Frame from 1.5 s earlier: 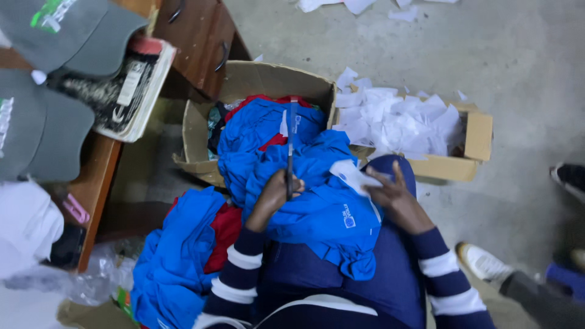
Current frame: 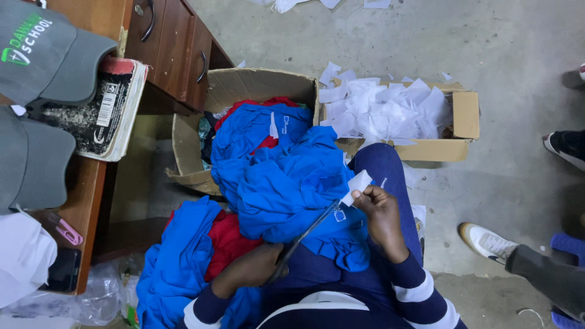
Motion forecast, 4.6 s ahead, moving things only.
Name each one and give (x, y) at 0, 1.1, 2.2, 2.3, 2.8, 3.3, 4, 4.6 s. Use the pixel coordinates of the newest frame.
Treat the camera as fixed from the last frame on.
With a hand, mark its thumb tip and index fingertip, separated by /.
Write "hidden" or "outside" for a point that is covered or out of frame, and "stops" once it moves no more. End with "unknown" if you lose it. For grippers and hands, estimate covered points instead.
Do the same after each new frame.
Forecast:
large black-handled scissors: (300, 239) (313, 231) (328, 234) (327, 237) (323, 240) (323, 234) (304, 235) (287, 179)
blue T-shirt with white logo: (292, 187) (291, 187) (298, 191) (296, 191) (293, 192) (290, 196) (279, 193) (257, 189)
white backing scrap: (357, 186) (350, 204) (354, 203) (353, 206) (346, 216) (343, 221) (299, 222) (312, 239)
left hand: (282, 267)/(287, 263) (282, 258)/(282, 251) (316, 277)/(308, 277) (314, 282)/(309, 283) (314, 292)/(309, 288) (317, 278)/(309, 274) (292, 277)/(285, 266) (290, 210)/(275, 199)
right hand: (354, 198)/(356, 203) (359, 195)/(357, 203) (363, 204)/(364, 215) (361, 207)/(362, 216) (351, 225)/(354, 231) (346, 234)/(349, 236) (321, 234)/(320, 239) (333, 227)/(338, 234)

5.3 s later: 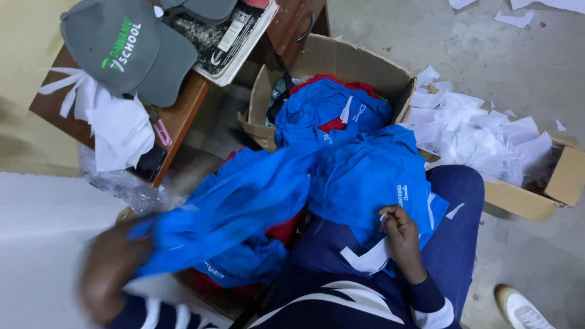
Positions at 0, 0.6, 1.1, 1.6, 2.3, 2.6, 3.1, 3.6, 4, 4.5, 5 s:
large black-handled scissors: (310, 162) (269, 162) (291, 163) (395, 163) (362, 175) (365, 165) (335, 154) (325, 143) (351, 144) (432, 234) (382, 168)
white backing scrap: (368, 254) (464, 206) (513, 146) hidden hidden hidden hidden hidden hidden hidden hidden
blue T-shirt with white logo: (370, 183) (370, 183) (370, 183) (406, 173) (399, 192) (403, 186) (406, 178) (421, 180) (380, 171) (403, 183) (396, 179)
white square backing sheet: hidden hidden hidden hidden (372, 229) (382, 239) (366, 203) (406, 215) (399, 184) (437, 222) (430, 224)
left hand: (183, 235)/(184, 220) (270, 173)/(260, 168) (303, 174)/(297, 169) (403, 199)/(391, 190) (369, 208)/(363, 193) (381, 219)/(375, 204) (350, 195)/(347, 184) (356, 191)/(345, 171) (385, 185)/(377, 169) (405, 243)/(401, 238) (386, 202)/(373, 195)
right hand: (388, 222)/(380, 218) (497, 203)/(499, 200) (522, 150)/(519, 156) (417, 189)/(420, 191) (381, 209)/(372, 203) (363, 204)/(352, 200) (404, 200)/(397, 202) (436, 201)/(425, 202) (456, 194)/(450, 194) (460, 231)/(425, 240) (450, 216)/(444, 202)

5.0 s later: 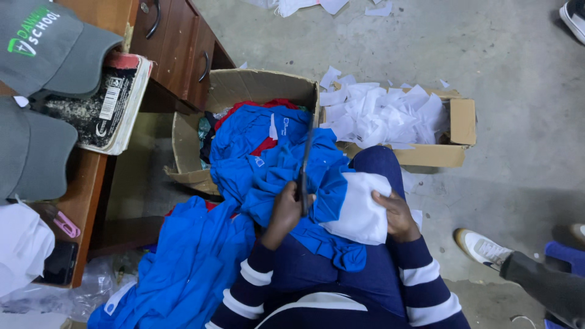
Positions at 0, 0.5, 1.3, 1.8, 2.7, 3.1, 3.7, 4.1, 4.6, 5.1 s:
large black-handled scissors: (303, 174) (306, 166) (309, 258) (318, 249) (335, 221) (339, 217) (340, 212) (318, 187) (281, 175) (267, 185)
blue T-shirt with white logo: (297, 187) (296, 184) (296, 185) (292, 186) (293, 188) (298, 189) (298, 186) (284, 184) (283, 180) (267, 190)
white square backing sheet: (360, 208) (362, 204) (362, 177) (360, 175) (368, 192) (373, 196) (379, 200) (363, 200) (357, 191) (313, 187)
left hand: (318, 203)/(306, 201) (318, 196)/(307, 199) (301, 301)/(290, 308) (312, 296)/(306, 301) (339, 266)/(343, 276) (341, 260)/(336, 264) (346, 251)/(336, 250) (330, 217)/(323, 216) (304, 206)/(294, 200) (291, 210)/(279, 200)
right hand: (373, 195)/(364, 185) (380, 245)/(366, 208) (373, 190)/(355, 176) (369, 189)/(357, 172) (366, 211)/(361, 199) (364, 219)/(360, 211) (364, 226)/(359, 220) (354, 221)/(350, 210) (346, 225)/(342, 210) (329, 225)/(334, 232)

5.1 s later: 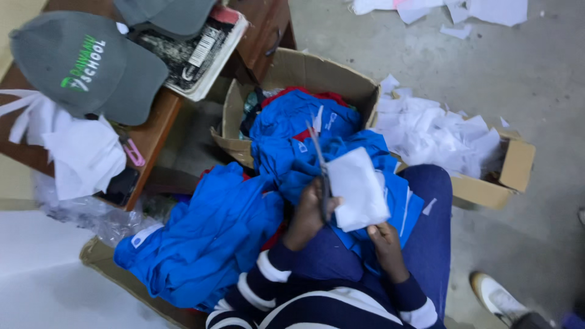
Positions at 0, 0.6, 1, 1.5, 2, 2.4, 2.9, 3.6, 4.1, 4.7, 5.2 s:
large black-handled scissors: (324, 174) outside (337, 161) (359, 163) (350, 161) (349, 175) (336, 235) (332, 251) (343, 249) (352, 242) (354, 237)
blue T-shirt with white logo: (315, 178) (336, 183) (333, 177) (343, 176) (351, 181) (352, 186) (351, 185) (350, 187) (344, 183) (342, 183) (340, 183)
white square backing sheet: (357, 189) (65, 140) (97, 157) stops
white backing scrap: hidden (378, 193) (365, 196) (384, 191) (397, 205) (400, 216) (403, 210) (388, 213) (388, 215) (388, 222) (383, 226)
left hand: (341, 204)/(331, 191) (33, 155)/(22, 158) (335, 194)/(323, 176) (366, 199)/(358, 188) (374, 197)/(368, 194) (365, 212)/(360, 203) (333, 259)/(327, 258) (317, 281)/(310, 279) (326, 276)/(322, 273) (335, 274)/(330, 269) (342, 267)/(335, 261)
right hand: (371, 229)/(373, 238) (380, 217)/(385, 215) (374, 236)/(363, 222) (408, 200)/(395, 195) (410, 218)/(410, 215) (383, 221)/(384, 231) (402, 215)/(400, 215) (378, 230)/(372, 226) (376, 236)/(373, 238) (373, 246)/(374, 251) (362, 250)/(374, 265)

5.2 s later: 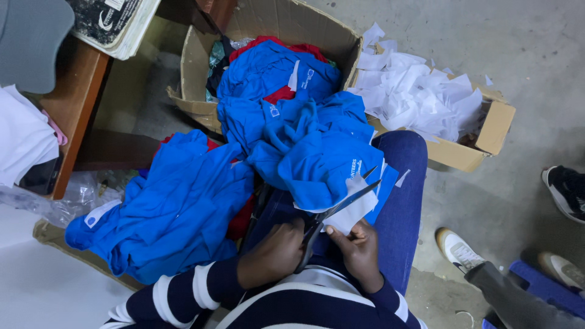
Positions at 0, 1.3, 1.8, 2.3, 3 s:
large black-handled scissors: (322, 217) (298, 168) (237, 104) (277, 164) (56, 234)
blue T-shirt with white logo: (306, 160) (290, 153) (293, 148) (271, 148) (152, 216)
white backing scrap: (352, 206) (332, 213) (343, 234) (315, 215) (326, 223)
left hand: (309, 248)/(302, 242) (305, 206)/(296, 199) (281, 161)/(273, 136) (288, 199)/(276, 173) (80, 244)/(54, 271)
right hand: (329, 233)/(341, 246) (338, 220)/(333, 208) (315, 211)/(335, 162) (317, 179)/(322, 173) (310, 181)/(304, 187)

